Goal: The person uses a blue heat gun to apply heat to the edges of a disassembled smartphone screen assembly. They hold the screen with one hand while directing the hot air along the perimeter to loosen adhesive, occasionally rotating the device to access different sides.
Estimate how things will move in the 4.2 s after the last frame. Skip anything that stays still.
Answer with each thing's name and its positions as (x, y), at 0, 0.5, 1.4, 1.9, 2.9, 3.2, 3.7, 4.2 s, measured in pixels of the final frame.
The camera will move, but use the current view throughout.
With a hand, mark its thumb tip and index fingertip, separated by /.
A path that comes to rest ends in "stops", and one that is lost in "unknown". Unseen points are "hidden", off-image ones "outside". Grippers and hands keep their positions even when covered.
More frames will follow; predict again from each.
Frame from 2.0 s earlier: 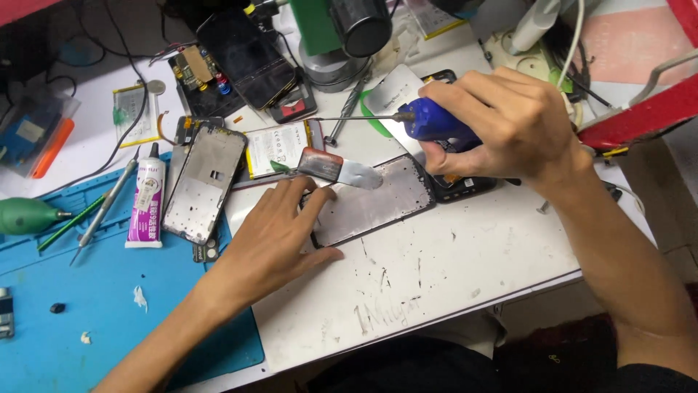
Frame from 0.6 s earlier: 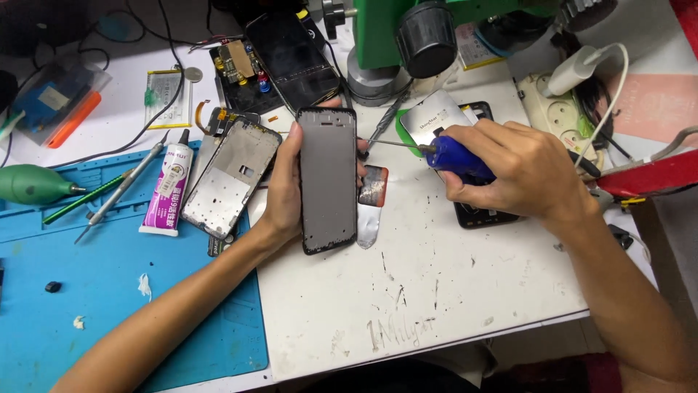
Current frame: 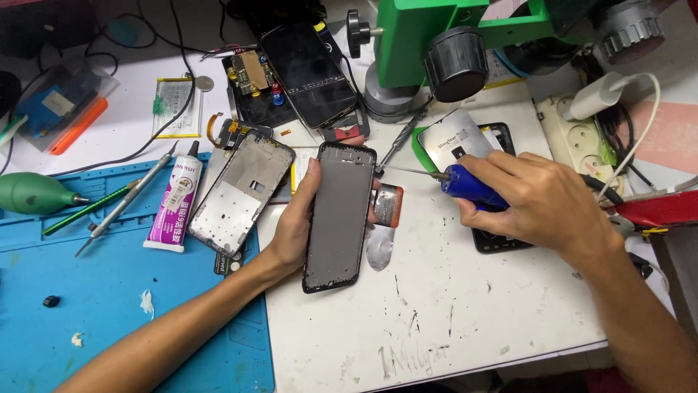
left hand: (314, 161)/(378, 184) (316, 164)/(372, 171) (309, 165)/(373, 186) (308, 163)/(374, 183) (308, 166)/(354, 141) (325, 175)/(358, 143) (327, 177)/(356, 142) (319, 167)/(355, 134)

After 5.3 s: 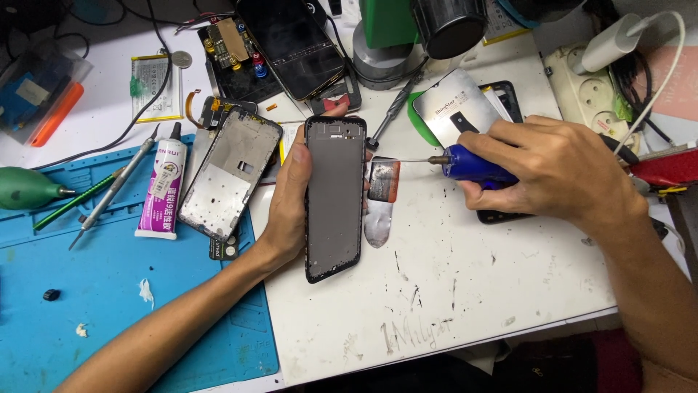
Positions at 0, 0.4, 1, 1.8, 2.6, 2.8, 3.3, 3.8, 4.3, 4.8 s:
left hand: (302, 144)/(342, 107) (288, 138)/(354, 142) (294, 143)/(333, 111) (303, 160)/(333, 107) (305, 160)/(332, 110) (305, 160)/(334, 108) (304, 155)/(334, 107) (304, 152)/(334, 108) (300, 147)/(334, 104) (305, 160)/(332, 108)

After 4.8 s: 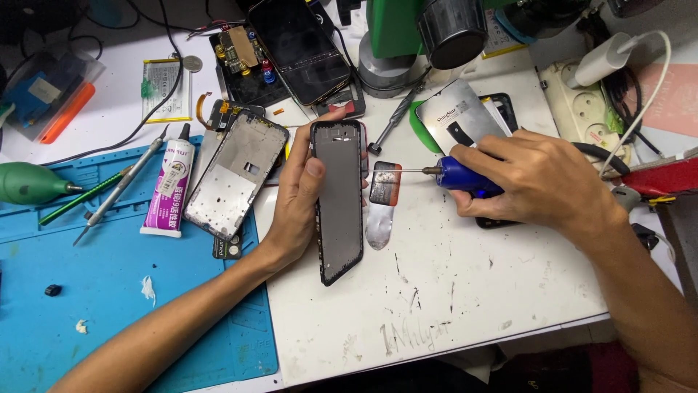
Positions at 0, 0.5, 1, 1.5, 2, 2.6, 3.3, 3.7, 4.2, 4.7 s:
black phone frame with grey plate: (339, 201) (339, 201) (340, 201) (340, 202) (339, 200) (336, 198) (333, 196) (330, 195) (337, 196) (376, 223)
left hand: (315, 159)/(340, 112) (317, 155)/(339, 113) (318, 156)/(340, 114) (317, 156)/(341, 114) (314, 153)/(340, 113) (309, 149)/(339, 112) (297, 143)/(335, 108) (290, 140)/(333, 108) (303, 142)/(337, 110) (371, 187)/(365, 140)
right hand: (453, 196)/(459, 154) (455, 191)/(462, 150) (455, 193)/(462, 153) (457, 192)/(463, 154) (455, 198)/(460, 158) (457, 200)/(460, 160) (456, 203)/(460, 163) (453, 209)/(457, 165) (464, 197)/(466, 160) (468, 191)/(466, 152)

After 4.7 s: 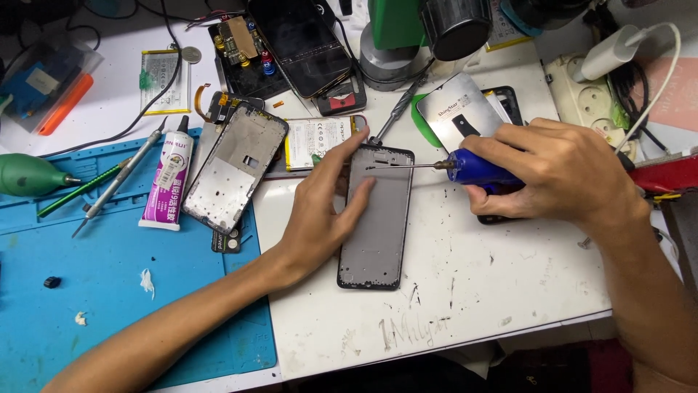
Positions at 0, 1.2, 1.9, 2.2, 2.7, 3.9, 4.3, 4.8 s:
black phone frame with grey plate: (376, 218) (391, 244) (391, 244) (391, 244) (391, 244) (392, 242) (407, 237) (407, 232)
blue electric tool with metal rod: (484, 170) (567, 109) (475, 176) (481, 174) (498, 174) (502, 158) (502, 161) (506, 152)
left hand: (371, 182)/(366, 134) (354, 174)/(345, 182) (381, 193)/(371, 189) (379, 200)/(369, 203) (373, 210)/(370, 218) (411, 274)/(344, 236) (396, 257)/(373, 236) (350, 226)/(388, 169)
right hand: (469, 186)/(469, 146) (527, 125)/(556, 78) (460, 197)/(458, 150) (452, 197)/(470, 148) (473, 167)/(488, 145) (464, 174)/(496, 131) (458, 178)/(497, 133) (457, 167)/(504, 122)

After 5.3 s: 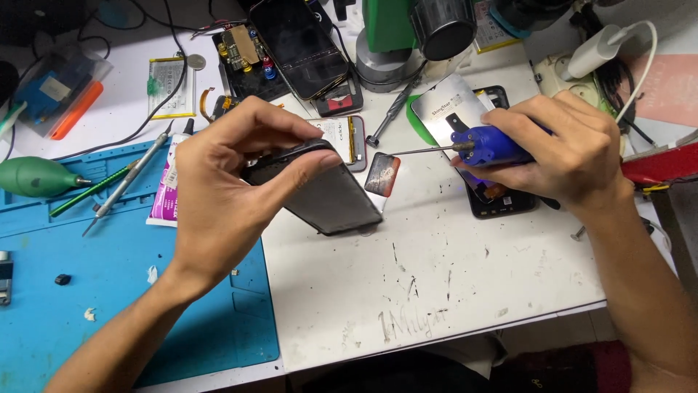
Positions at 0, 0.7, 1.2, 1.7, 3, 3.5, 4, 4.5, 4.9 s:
black phone frame with grey plate: (322, 194) (264, 111) (292, 185) (292, 185) (279, 162) (268, 169) (270, 172) (271, 177) (271, 181)
blue electric tool with metal rod: (495, 146) (496, 147) (502, 136) (501, 138) (478, 147) (464, 162) (466, 164) (464, 169) (459, 177)
left hand: (335, 157)/(316, 135) (286, 129)/(302, 78) (309, 180)/(319, 184) (315, 180)/(324, 182) (330, 182)/(343, 165) (325, 166)/(303, 130) (327, 169)/(324, 147) (327, 169)/(324, 146) (328, 173)/(349, 180)
right hand: (451, 161)/(491, 117) (450, 162)/(492, 118) (458, 152)/(501, 111) (454, 155)/(498, 114) (448, 180)/(462, 118) (447, 182)/(442, 139) (448, 179)/(451, 142) (445, 187)/(450, 149) (443, 202)/(443, 154)

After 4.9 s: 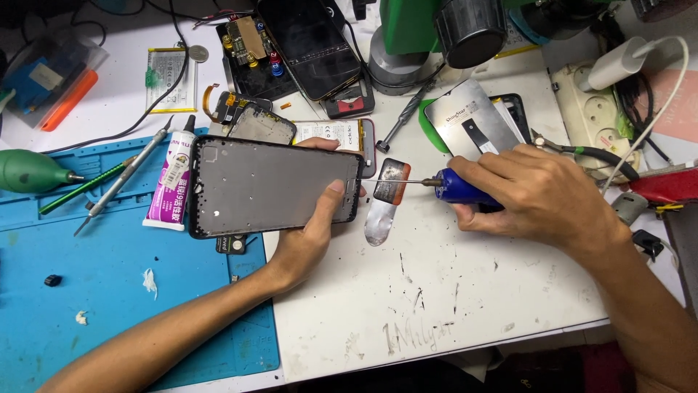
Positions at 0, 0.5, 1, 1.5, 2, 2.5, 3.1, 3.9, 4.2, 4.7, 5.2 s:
black phone frame with grey plate: (277, 187) (272, 187) (270, 190) (280, 207) (279, 207) (279, 207) (281, 217) (287, 217) (288, 215) (271, 209) (262, 196)
left hand: (338, 181)/(359, 189) (333, 181)/(344, 191) (331, 174)/(320, 151) (342, 189)/(344, 179) (340, 184)/(337, 172) (338, 179)/(332, 158) (343, 185)/(338, 153) (344, 185)/(339, 153) (342, 184)/(335, 154) (333, 182)/(325, 159) (328, 187)/(338, 191)
right hand: (454, 214)/(456, 163) (451, 219)/(451, 171) (454, 209)/(454, 165) (451, 207)/(454, 164) (453, 212)/(454, 166) (452, 213)/(455, 168) (453, 207)/(457, 166) (450, 211)/(454, 169) (450, 213)/(453, 169) (450, 217)/(453, 173) (449, 218)/(451, 178)

